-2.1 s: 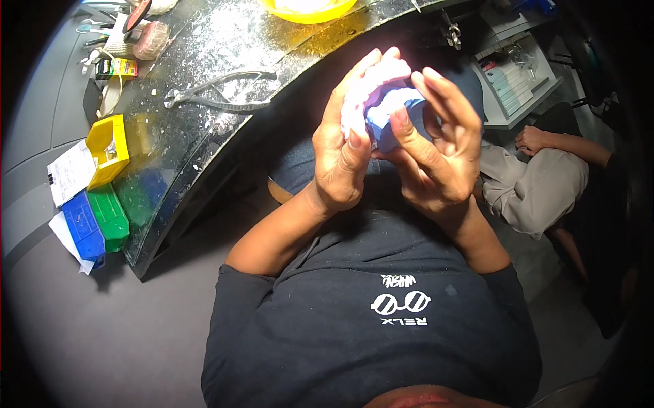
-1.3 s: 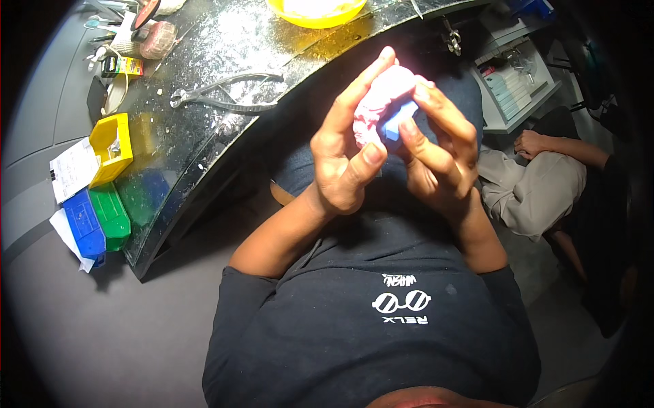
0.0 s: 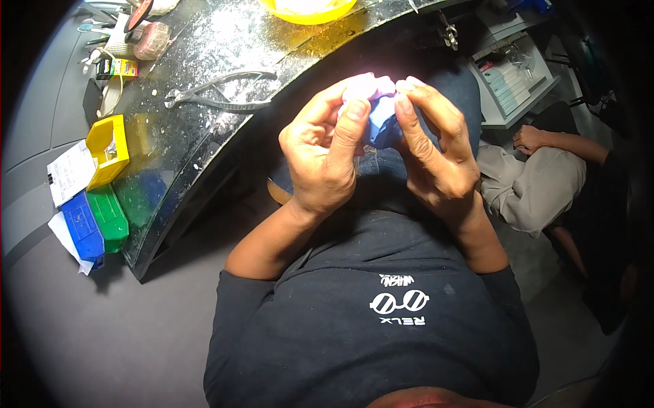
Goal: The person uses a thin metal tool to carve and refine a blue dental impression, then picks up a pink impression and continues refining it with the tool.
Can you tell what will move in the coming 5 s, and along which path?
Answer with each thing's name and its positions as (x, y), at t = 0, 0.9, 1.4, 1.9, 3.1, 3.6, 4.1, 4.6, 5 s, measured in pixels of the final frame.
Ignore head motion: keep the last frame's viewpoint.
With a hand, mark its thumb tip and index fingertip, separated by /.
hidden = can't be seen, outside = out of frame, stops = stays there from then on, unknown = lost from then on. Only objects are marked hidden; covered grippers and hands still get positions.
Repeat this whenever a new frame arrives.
pink dental impression: (368, 92) (354, 109) (354, 123) (362, 131) (358, 135) (356, 139) (366, 128) stops
blue dental cast: (382, 120) (375, 128) (372, 127) (377, 143) (407, 158) (418, 185) (401, 141) (397, 128) (452, 125)
left hand: (363, 107)/(366, 76) (320, 84)/(373, 68) (328, 88)/(380, 79) (338, 102)/(386, 100) (325, 100)/(380, 99) (328, 96)/(387, 89) (328, 93)/(388, 90) (331, 96)/(378, 92) (339, 99)/(386, 101)
right hand: (412, 138)/(395, 101) (389, 152)/(399, 101) (386, 154)/(389, 100) (382, 175)/(390, 113) (393, 204)/(428, 121) (395, 236)/(437, 142) (399, 194)/(419, 107) (399, 167)/(418, 100) (488, 135)/(450, 87)

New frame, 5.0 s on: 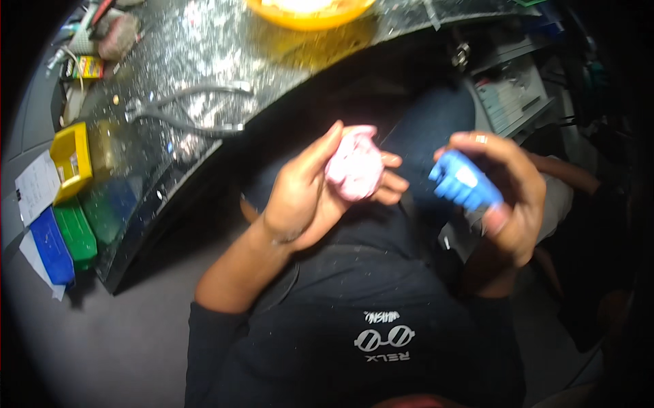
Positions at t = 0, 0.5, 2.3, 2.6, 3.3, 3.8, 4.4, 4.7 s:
pink dental impression: (355, 163) (343, 167) (342, 181) (341, 176) (343, 179) (342, 180) (354, 184) (353, 187)
blue dental cast: (463, 183) outside hidden hidden hidden hidden hidden hidden
thin metal carving tool: (430, 12) hidden (414, 261) (425, 232) (416, 237) (413, 232) (439, 208) (434, 214)
left hand: (329, 123)/(384, 129) (285, 107)/(376, 138) (306, 191)/(369, 116) (320, 191)/(356, 123) (330, 197)/(354, 125) (334, 195)/(358, 124) (299, 126)/(378, 131) (266, 132)/(376, 141)
right hand: (504, 210)/(467, 130) outside (378, 220)/(395, 196) (372, 208)/(381, 188) (368, 212)/(377, 191) (376, 207)/(383, 188) (385, 210)/(393, 192) (376, 216)/(385, 197)

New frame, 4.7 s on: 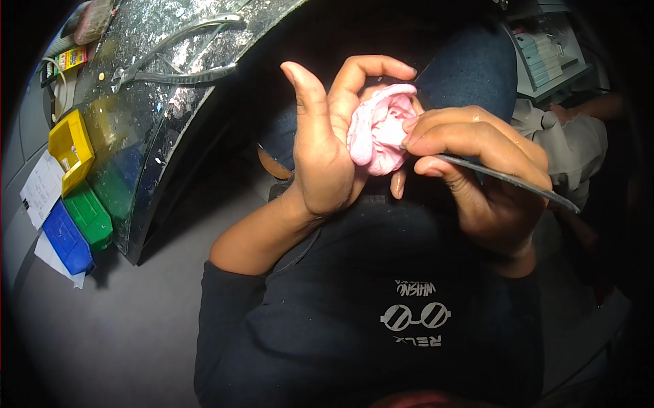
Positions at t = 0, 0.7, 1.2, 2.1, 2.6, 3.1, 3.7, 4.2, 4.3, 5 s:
pink dental impression: (382, 130) (379, 130) (377, 133) (377, 133) (378, 136) (379, 138) (381, 139) (379, 138) (377, 144) (374, 166)
thin metal carving tool: (487, 171) (477, 167) (474, 165) (477, 163) (478, 162) (479, 161) (480, 151) (482, 150) (481, 161) (469, 155)
left hand: (265, 70)/(407, 74) (271, 66)/(405, 82) (274, 65)/(406, 88) (268, 67)/(402, 89) (266, 67)/(404, 93) (270, 67)/(405, 99) (271, 66)/(408, 100) (272, 61)/(410, 102) (272, 58)/(409, 113) (299, 56)/(424, 150)
right hand: (413, 168)/(425, 144) (411, 158)/(421, 136) (411, 161)/(420, 138) (414, 159)/(420, 139) (413, 160)/(417, 143) (416, 157)/(416, 145) (420, 152)/(420, 141) (431, 159)/(429, 139) (427, 175)/(428, 142) (416, 171)/(414, 157)

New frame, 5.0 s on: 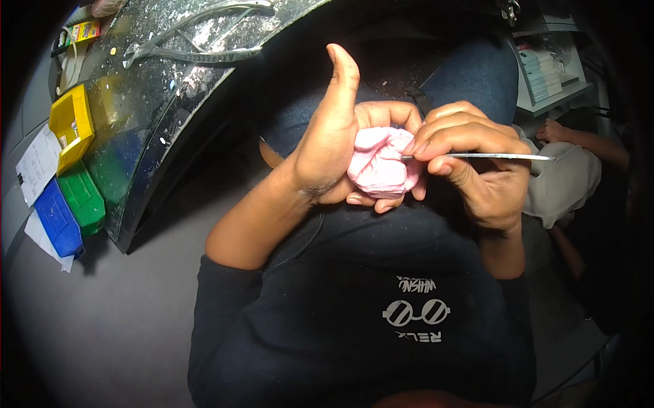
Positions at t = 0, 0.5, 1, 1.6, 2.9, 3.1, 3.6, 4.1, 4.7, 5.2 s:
pink dental impression: (383, 161) (384, 160) (383, 156) (378, 144) (373, 107) (369, 92) (365, 88) (366, 84) stops
blue dental cast: hidden hidden hidden hidden outside outside outside (513, 63) (540, 80) (518, 90)
thin metal carving tool: (474, 155) (468, 145) (468, 147) (517, 154) hidden hidden hidden hidden hidden hidden
left hand: (320, 50)/(430, 150) (319, 49)/(424, 151) (319, 49)/(412, 146) (302, 44)/(408, 134) (281, 41)/(415, 76) (304, 35)/(408, 53) (314, 41)/(398, 47) (305, 41)/(394, 34) (290, 31)/(400, 23) (286, 29)/(396, 23)
right hand: (425, 167)/(423, 154) (430, 158)/(426, 148) (424, 163)/(422, 154) (481, 180)/(472, 148) unknown

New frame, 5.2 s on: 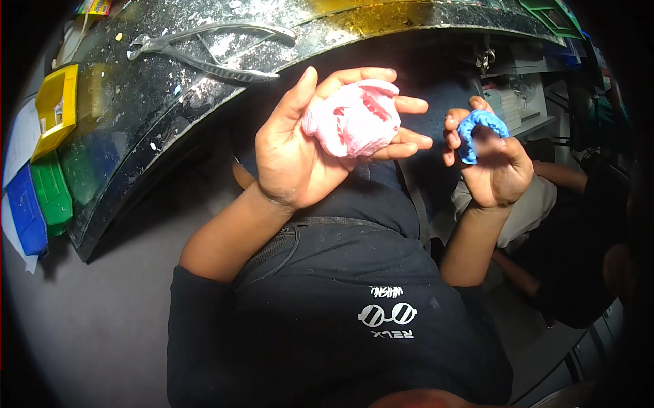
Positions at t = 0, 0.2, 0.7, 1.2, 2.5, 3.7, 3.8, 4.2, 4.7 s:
blue dental cast: (480, 131) (480, 131) (485, 125) (474, 134) (453, 141) (449, 152) (453, 152) (440, 162) (472, 205)
right hand: (509, 134)/(477, 101) (520, 126)/(475, 102) (546, 151)/(492, 90) (546, 179)/(485, 97) (414, 197)/(490, 121) (406, 204)/(481, 150) (408, 205)/(487, 148) (404, 229)/(480, 138) (382, 227)/(512, 210)

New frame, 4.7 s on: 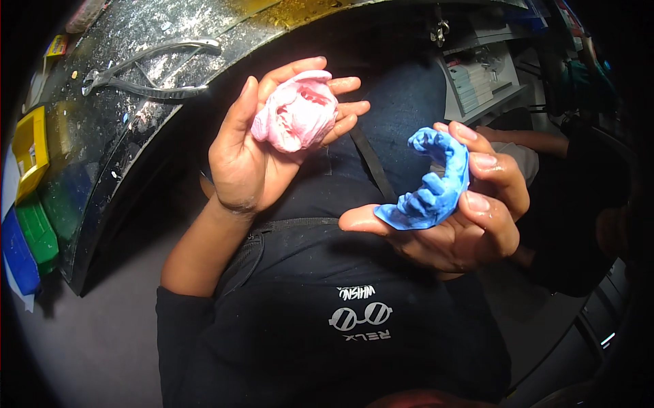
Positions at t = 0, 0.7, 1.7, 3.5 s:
blue dental cast: (434, 184) (428, 173) (382, 148) (394, 214)
right hand: (336, 222)/(473, 182) (342, 237)/(481, 165) (338, 214)/(419, 127) (477, 159)/(362, 206)

